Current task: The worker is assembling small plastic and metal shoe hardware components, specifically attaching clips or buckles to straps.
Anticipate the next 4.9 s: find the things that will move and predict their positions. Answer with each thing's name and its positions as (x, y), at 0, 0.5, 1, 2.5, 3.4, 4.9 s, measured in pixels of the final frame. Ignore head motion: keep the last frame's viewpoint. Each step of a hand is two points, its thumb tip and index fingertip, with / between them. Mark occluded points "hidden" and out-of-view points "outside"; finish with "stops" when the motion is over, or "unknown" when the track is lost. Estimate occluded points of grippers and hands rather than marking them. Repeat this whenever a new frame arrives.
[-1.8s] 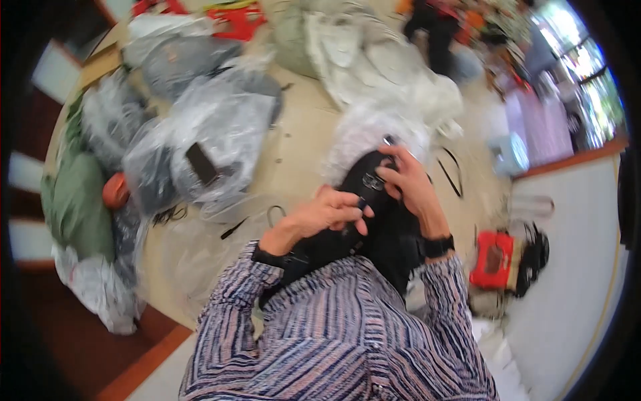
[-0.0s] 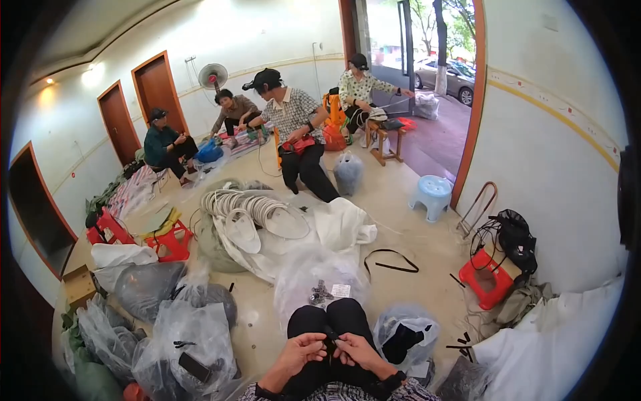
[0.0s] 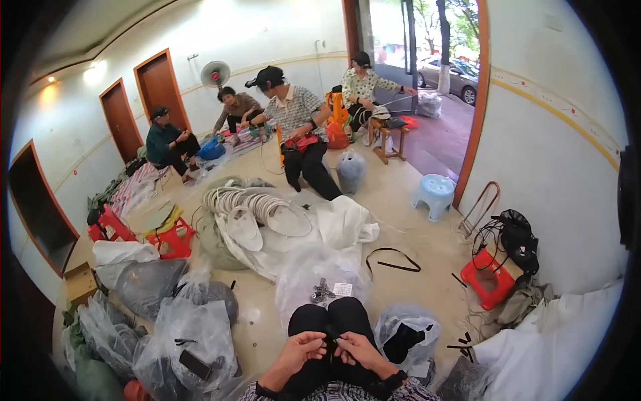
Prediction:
black shoe strap: (332, 339) (322, 319) (319, 331) (309, 363) (318, 391) (318, 393)
small metal buckle: hidden hidden (302, 329) (320, 366) hidden hidden
left hand: (319, 342)/(323, 337) (295, 325)/(297, 316) (299, 332)/(301, 322) (312, 370)/(315, 361) (320, 397)/(321, 389) (327, 396)/(330, 391)
right hand: (340, 341)/(337, 341) (330, 328)/(326, 326) (329, 337)/(327, 336) (321, 364)/(323, 371) (324, 391)/(329, 399) unknown

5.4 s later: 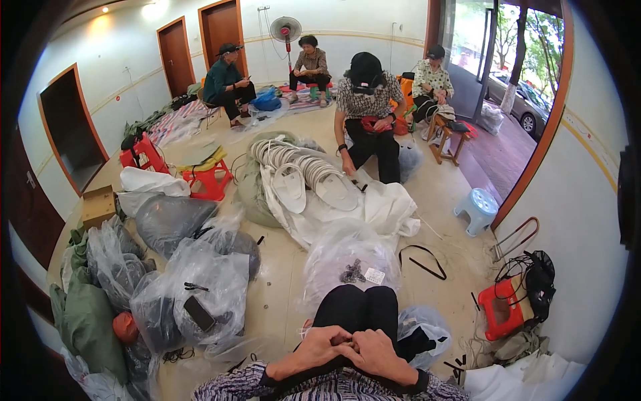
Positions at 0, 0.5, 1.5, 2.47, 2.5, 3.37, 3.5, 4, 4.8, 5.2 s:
black shoe strap: (345, 350) (358, 321) (358, 330) (358, 329) (358, 326) (358, 325) (353, 328) (355, 332) (357, 340) (360, 335)
left hand: (351, 348)/(348, 336) (355, 325)/(357, 319) (348, 330)/(352, 327) (350, 326)/(354, 325) (349, 326)/(355, 324) (347, 328)/(347, 326) (345, 328)/(348, 325) (354, 334)/(355, 327) (352, 339)/(357, 329) (358, 339)/(361, 326)
right hand: (341, 350)/(354, 346) (366, 317)/(360, 331) (367, 323)/(361, 338) (364, 320)/(361, 337) (364, 319)/(361, 338) (357, 322)/(356, 335) (349, 330)/(352, 330) (356, 342)/(365, 340) (364, 337)/(364, 333) (369, 333)/(369, 332)

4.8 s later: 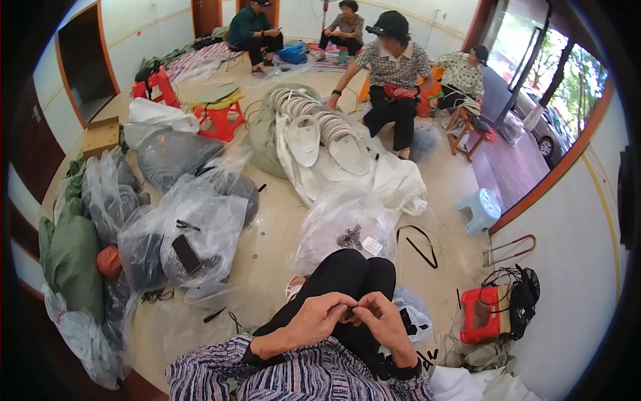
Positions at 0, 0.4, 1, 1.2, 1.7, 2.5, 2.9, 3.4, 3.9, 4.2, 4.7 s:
black shoe strap: (350, 312) (354, 307) (343, 300) (346, 303) (346, 309) (337, 313) (332, 310) (330, 302) (319, 302) (208, 289) (224, 313)
small metal buckle: hidden hidden (352, 301) (351, 303) (349, 309) (345, 318) (342, 316) (339, 308) (330, 305) (198, 292) (215, 298)
left hand: (346, 309)/(353, 300) (351, 311)/(358, 297) (351, 310)/(352, 297) (350, 313)/(350, 302) (351, 319)/(357, 307) (347, 326)/(353, 313) (338, 319)/(343, 307) (330, 302)/(334, 292) (324, 305)/(326, 301) (192, 291)/(195, 290) (212, 317)/(213, 318)
right hand: (357, 309)/(358, 306) (363, 307)/(363, 305) (359, 304)/(358, 292) (361, 307)/(354, 294) (361, 309)/(365, 305) (353, 317)/(346, 321) (348, 316)/(347, 319) (346, 311)/(344, 309) (333, 308)/(331, 309) (327, 313)/(324, 312) (326, 319)/(325, 319)

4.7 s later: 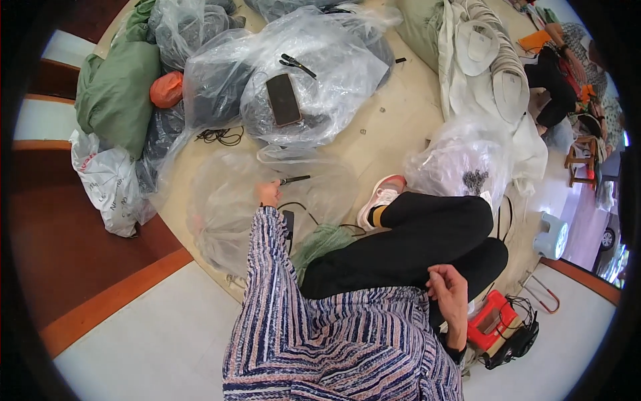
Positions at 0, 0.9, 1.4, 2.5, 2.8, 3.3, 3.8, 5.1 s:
black shoe strap: (293, 179) (333, 189) (297, 179) (287, 166) (290, 185) (293, 196) (299, 196) (402, 227)
small metal buckle: (306, 173) (324, 185) hidden hidden hidden hidden hidden hidden
black strap with buckle: (308, 187) (337, 192) (297, 184) (287, 173) (283, 177) (284, 187) (297, 188) (402, 242)
left hand: (278, 179)/(278, 180) (317, 181)/(320, 175) (279, 174)/(276, 173) (280, 165)/(267, 150) (269, 184)/(266, 175) (278, 191)/(277, 188) (280, 187)/(282, 178) (392, 222)/(401, 214)
right hand: (434, 274)/(431, 271) (433, 266)/(429, 270) (438, 268)/(432, 272) (440, 268)/(433, 270) (440, 269)/(433, 271) (441, 270)/(434, 271) (430, 259)/(426, 257) (413, 259)/(413, 248)

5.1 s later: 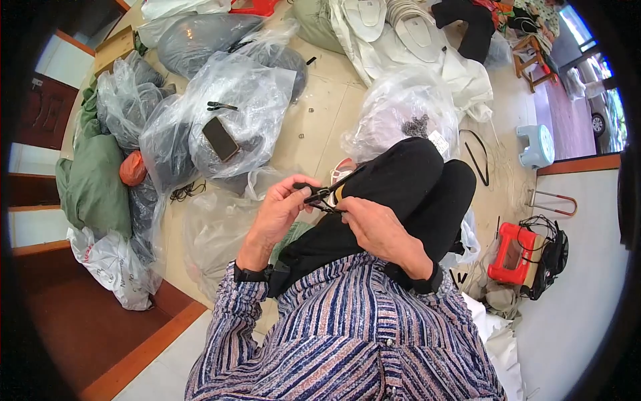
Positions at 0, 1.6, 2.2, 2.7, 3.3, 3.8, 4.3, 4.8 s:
black shoe strap: (320, 192) (334, 187) (267, 196) (250, 215) (282, 204) stops
black strap with buckle: (322, 205) (352, 185) (278, 191) (253, 209) (272, 208) stops
black shoe strap: hidden hidden hidden hidden hidden hidden (458, 251) (472, 253)
left hand: (309, 192)/(317, 183) (318, 175)/(329, 167) (292, 175)/(292, 169) (254, 215)/(254, 213) (275, 175)/(274, 172) (388, 119)/(388, 117) (395, 128)/(396, 124) (399, 145)/(405, 144)
right hand: (347, 218)/(344, 208) (360, 204)/(352, 201) (330, 203)/(330, 201) (341, 204)/(338, 204) (394, 180)/(387, 180) (444, 257)/(444, 255) (458, 254)/(457, 257) (486, 254)/(486, 255)

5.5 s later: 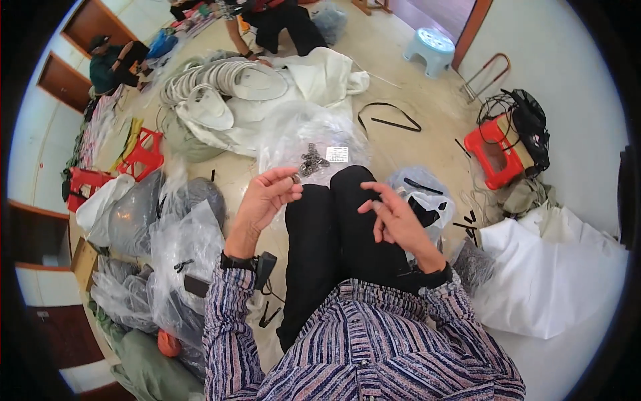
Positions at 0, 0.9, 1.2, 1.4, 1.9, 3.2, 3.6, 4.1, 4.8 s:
black shoe strap: (375, 202) (328, 245) (328, 253) (325, 248) (324, 265) (335, 326) (338, 326) (333, 316) (340, 275)
small metal buckle: (295, 179) (310, 240) (316, 244) (312, 243) (328, 269) (348, 326) (350, 326) (347, 314) hidden
left hand: (287, 180)/(294, 172) (302, 243)/(304, 232) (311, 251)/(310, 235) (309, 249)/(311, 233) (323, 268)/(328, 253) (345, 331)/(345, 318) (348, 333)/(347, 320) (349, 320)/(345, 309) (340, 283)/(333, 275)
right hand: (376, 205)/(365, 189) (334, 249)/(329, 239) (339, 253)/(330, 248) (340, 252)/(333, 249) (341, 266)/(336, 263) (353, 325)/(357, 331) (353, 328)/(357, 333) (352, 313)/(354, 320) (344, 266)/(353, 287)

